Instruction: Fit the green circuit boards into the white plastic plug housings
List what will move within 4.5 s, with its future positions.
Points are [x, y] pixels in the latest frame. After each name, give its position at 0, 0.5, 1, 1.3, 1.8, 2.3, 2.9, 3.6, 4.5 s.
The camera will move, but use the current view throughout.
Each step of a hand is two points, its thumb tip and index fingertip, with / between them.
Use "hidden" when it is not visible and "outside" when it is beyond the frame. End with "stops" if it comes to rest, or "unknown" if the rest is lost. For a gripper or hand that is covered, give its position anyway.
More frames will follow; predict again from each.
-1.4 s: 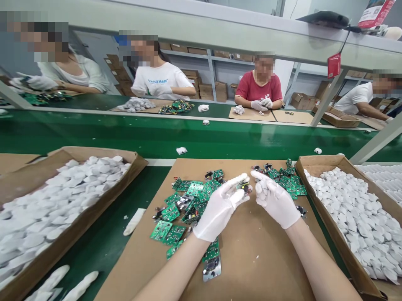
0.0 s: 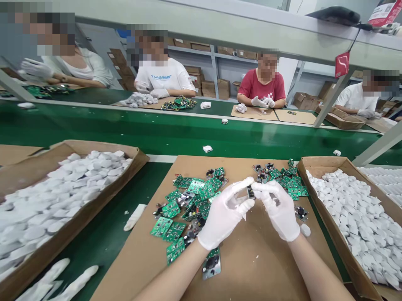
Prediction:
green circuit board: [251, 192] [252, 193] [251, 194] [251, 195] [251, 196] [255, 203] [250, 200] [249, 200] [248, 210]
white plastic plug housing: [258, 193] [258, 192] [257, 193] [257, 194] [257, 196] [260, 202] [254, 198] [254, 197] [250, 203]
left hand: [255, 198]/[253, 182] [254, 199]/[253, 183] [254, 200]/[253, 183] [254, 201]/[254, 182] [254, 202]/[253, 184] [258, 210]/[261, 191] [255, 209]/[250, 189] [247, 200]/[252, 182] [247, 197]/[246, 215]
right hand: [261, 192]/[252, 188] [262, 185]/[257, 187] [257, 190]/[258, 193] [255, 193]/[255, 195] [263, 185]/[257, 190] [256, 192]/[259, 195] [258, 193]/[253, 193] [248, 207]/[254, 179] [245, 216]/[248, 188]

